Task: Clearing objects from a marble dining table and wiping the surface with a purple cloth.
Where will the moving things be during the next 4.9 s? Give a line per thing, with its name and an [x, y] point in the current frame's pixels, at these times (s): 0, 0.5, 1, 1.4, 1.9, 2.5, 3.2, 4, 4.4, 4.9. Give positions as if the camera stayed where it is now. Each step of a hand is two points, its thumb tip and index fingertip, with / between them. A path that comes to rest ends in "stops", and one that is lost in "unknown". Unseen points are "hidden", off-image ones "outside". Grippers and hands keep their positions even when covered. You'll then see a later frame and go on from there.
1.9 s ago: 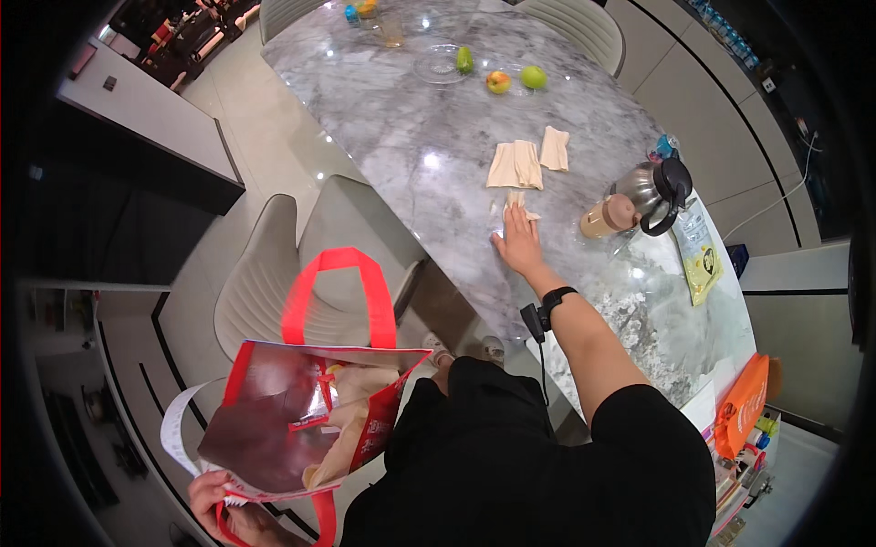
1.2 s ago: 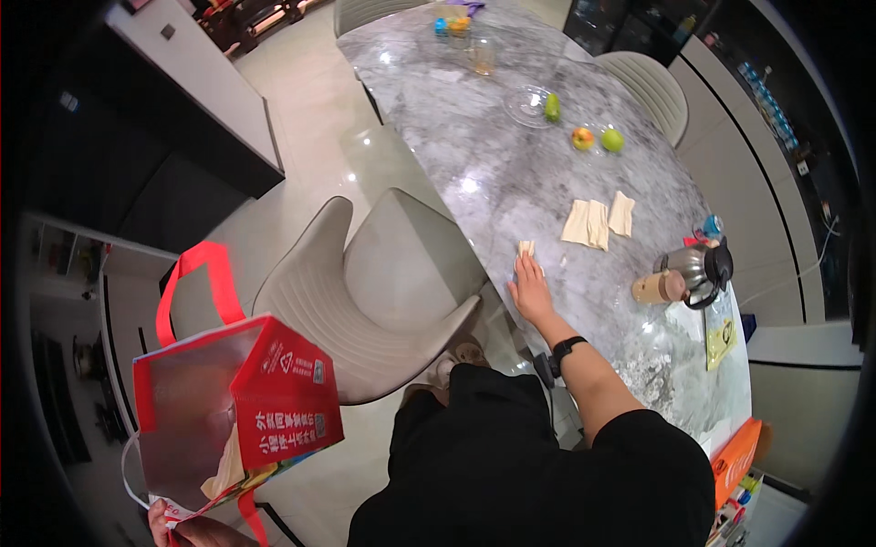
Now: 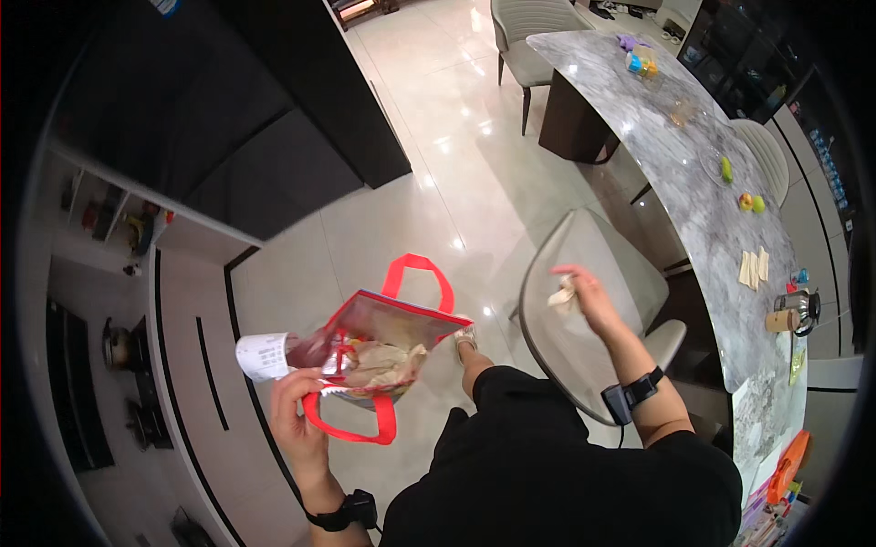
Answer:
red tote bag: [376, 349] [364, 214] [419, 97] [485, 63] [531, 45] [529, 39] [518, 65] [511, 123] [514, 121] [524, 145]
crumpled beige tissue: [563, 293] [439, 192] [486, 120] [541, 102] [578, 95] [599, 114] [655, 135] [681, 220] [712, 286] hidden
amber drinking glass: [680, 115] [680, 115] [680, 115] [680, 115] [680, 115] [680, 115] [682, 121] [725, 194] [751, 261] [763, 330]
left hand: [317, 386]/[315, 385] [308, 242]/[305, 239] [359, 107]/[357, 105] [446, 54]/[441, 51] [470, 11]/[469, 11] [498, 14]/[503, 17] [484, 34]/[483, 36] [487, 93]/[493, 101] [491, 100]/[497, 107] [500, 110]/[506, 118]
right hand: [570, 280]/[553, 274] [418, 189]/[413, 197] [492, 98]/[481, 106] [550, 84]/[539, 88] [583, 82]/[575, 85] [611, 99]/[608, 105] [670, 127]/[665, 131] [709, 221]/[700, 222] [737, 290]/[729, 287] [748, 352]/[744, 348]

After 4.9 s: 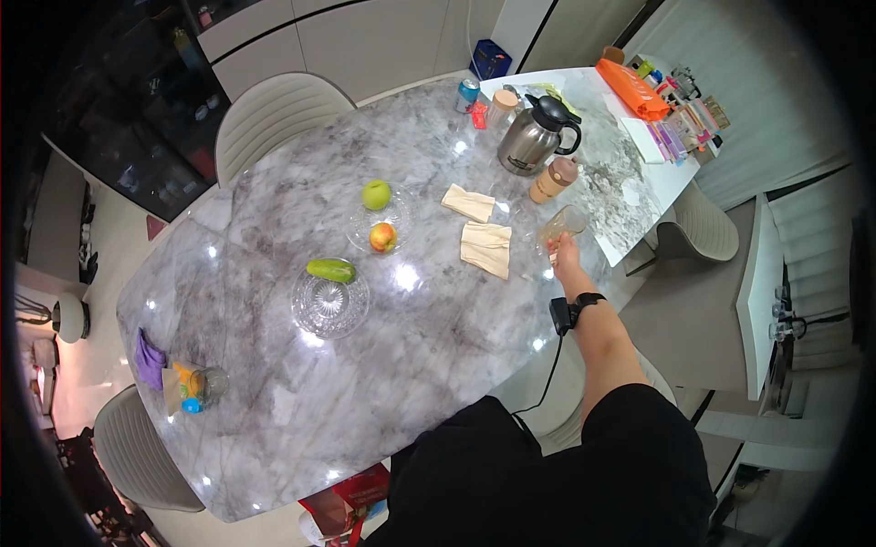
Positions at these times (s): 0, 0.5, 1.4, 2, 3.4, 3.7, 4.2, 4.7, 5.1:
red tote bag: [345, 503] [358, 504] [373, 509] [361, 489] [396, 487] [402, 492] [415, 485] [398, 484] [384, 471]
crumpled beige tissue: hidden hidden hidden hidden hidden hidden hidden [426, 318] [517, 338]
amber drinking glass: [561, 228] [565, 210] stops
bunch of folded beige napkins: [482, 239] [482, 239] [463, 203] [476, 228] [490, 135] stops
green cucumber: [330, 269] [330, 269] [330, 269] [330, 269] [326, 269] [342, 244] [394, 214] stops
patterned clear glass plate: [330, 301] [330, 301] [330, 301] [330, 301] [330, 301] [330, 301] [330, 301] [352, 304] [552, 283]
left hand: [323, 537]/[327, 529] [340, 545]/[344, 537] outside [357, 513]/[361, 506] [402, 534]/[400, 526] [413, 541]/[411, 533] [415, 533]/[413, 525] [405, 528]/[406, 522] [364, 494]/[368, 489]
right hand: [564, 230]/[557, 234] [509, 252]/[519, 242] [476, 220]/[476, 201] [495, 229]/[488, 219] [344, 289]/[336, 261] [356, 265]/[354, 232] [396, 227]/[406, 213] [384, 301]/[391, 298] [567, 314]/[570, 312]

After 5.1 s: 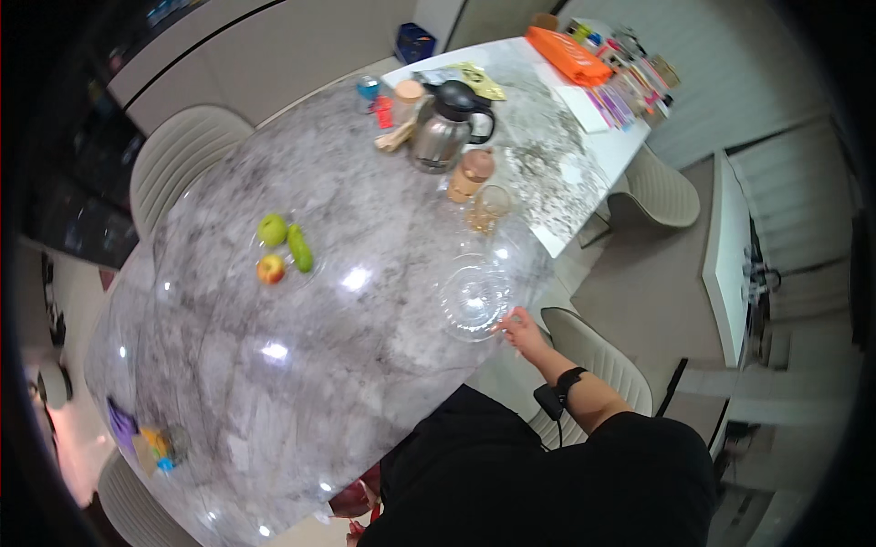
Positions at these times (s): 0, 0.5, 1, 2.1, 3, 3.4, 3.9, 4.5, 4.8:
red tote bag: [356, 496] hidden hidden [390, 461] [379, 544] outside outside hidden hidden
crumpled beige tissue: [449, 357] [559, 352] [676, 316] [627, 271] [281, 481] [301, 456] [334, 414] [389, 343] [364, 295]
patterned clear glass plate: [474, 297] [570, 288] [702, 288] hidden hidden hidden hidden hidden hidden
orange and blue tissue pack: [155, 450] [155, 450] [155, 450] [155, 450] [155, 450] [158, 429] outside [337, 326] [341, 162]
left hand: [342, 521]/[346, 516] [315, 466]/[320, 463] [330, 465]/[335, 463] [394, 507]/[389, 502] outside outside outside unknown
right hand: [502, 319]/[506, 316] [568, 324]/[571, 326] [690, 306]/[685, 305] [626, 243]/[619, 242] [257, 483]/[244, 475] [181, 445]/[164, 432] [210, 517]/[208, 517] [356, 308]/[354, 302] [362, 162]/[363, 159]

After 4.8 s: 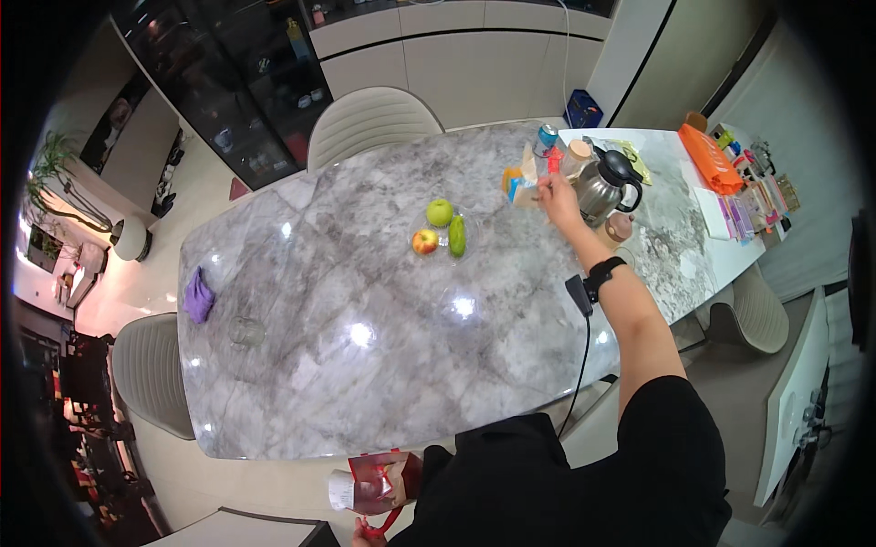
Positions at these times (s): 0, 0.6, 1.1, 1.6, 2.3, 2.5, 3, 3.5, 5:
red tote bag: hidden hidden hidden [390, 490] [391, 491] [393, 489] [361, 506] [334, 518] [337, 489]
crumpled beige tissue: [507, 286] [495, 222] [488, 188] [452, 329] [457, 324] stops
green cucumber: [457, 235] [457, 235] [457, 235] [457, 235] [471, 211] [499, 195] [485, 196] stops
clear glass plate with apples: [441, 234] [441, 234] [441, 234] [441, 234] [461, 207] [489, 188] [476, 190] stops
clear drinking glass: [246, 331] [246, 331] [246, 331] [246, 331] [246, 331] [246, 331] [246, 331] [253, 328] [603, 310]
right hand: [539, 190]/[540, 188] [505, 185]/[504, 170] [500, 189]/[491, 183] [459, 335]/[454, 331] [491, 225]/[496, 224] [510, 208]/[506, 215] [329, 330]/[327, 310] [263, 343]/[254, 312] [413, 344]/[403, 324]

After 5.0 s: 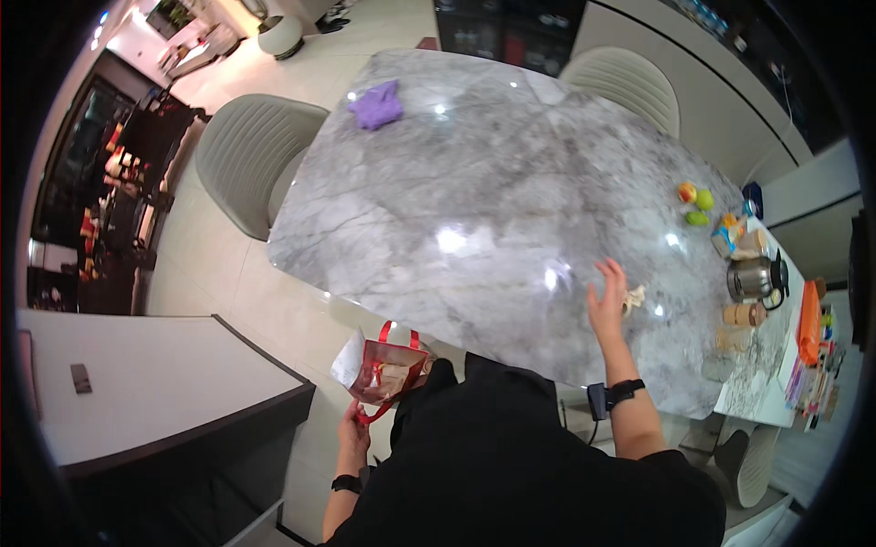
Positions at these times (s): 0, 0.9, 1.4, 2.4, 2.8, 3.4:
red tote bag: [387, 372] [320, 375] [314, 355] [350, 363] [371, 369] [371, 344]
crumpled beige tissue: [634, 298] [634, 298] [634, 298] [632, 300] [550, 291] [394, 262]
purple cloth: [376, 105] [389, 105] [403, 147] [602, 208] stops
left hand: [353, 409]/[356, 400] [287, 415]/[294, 410] [275, 388]/[283, 384] [307, 387]/[316, 382] [328, 398]/[336, 392] [336, 377]/[344, 368]
right hand: [592, 287]/[600, 266] [378, 129]/[386, 100] [408, 168]/[400, 159] [618, 313]/[623, 299] [554, 294]/[562, 290] [403, 263]/[402, 254]

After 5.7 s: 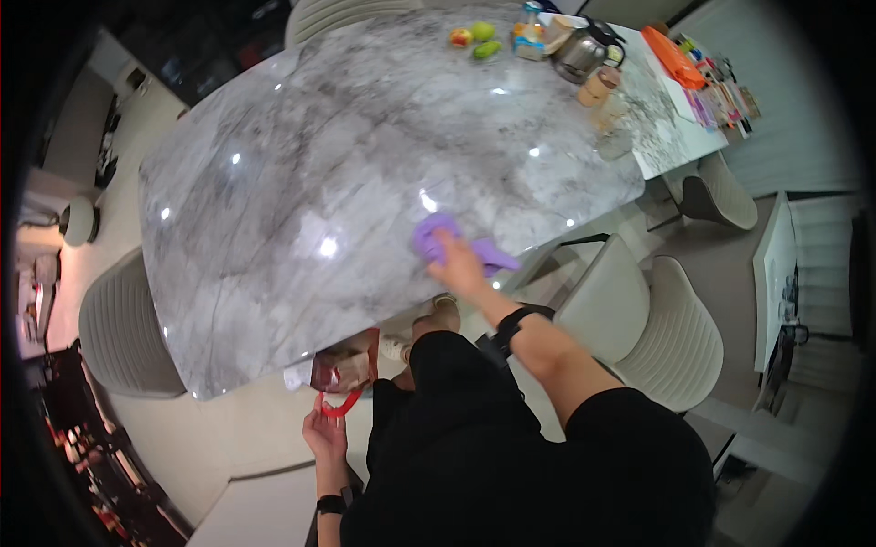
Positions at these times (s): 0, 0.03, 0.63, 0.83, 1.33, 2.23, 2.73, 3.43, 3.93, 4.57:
red tote bag: [344, 365] [345, 365] [391, 341] [399, 334] [398, 336] [400, 349] [397, 353] [372, 366] [351, 372] [345, 376]
purple cloth: [449, 243] [435, 248] [574, 181] [551, 178] [528, 121] [485, 94] [395, 285] [379, 235] [566, 202] [405, 207]
left hand: [313, 412]/[319, 396] [314, 411]/[320, 395] [360, 382]/[364, 370] [373, 368]/[375, 356] [375, 373]/[375, 362] [393, 399]/[390, 388] [391, 405]/[388, 392] [358, 421]/[359, 408] [328, 418]/[332, 406] [321, 421]/[325, 407]
right hand: [434, 267]/[436, 234] [420, 276]/[419, 244] [575, 189]/[592, 167] [546, 197]/[551, 170] [537, 131]/[532, 104] [488, 102]/[485, 79] [413, 293]/[386, 285] [401, 258]/[382, 238] [557, 205]/[570, 186] [424, 217]/[417, 187]

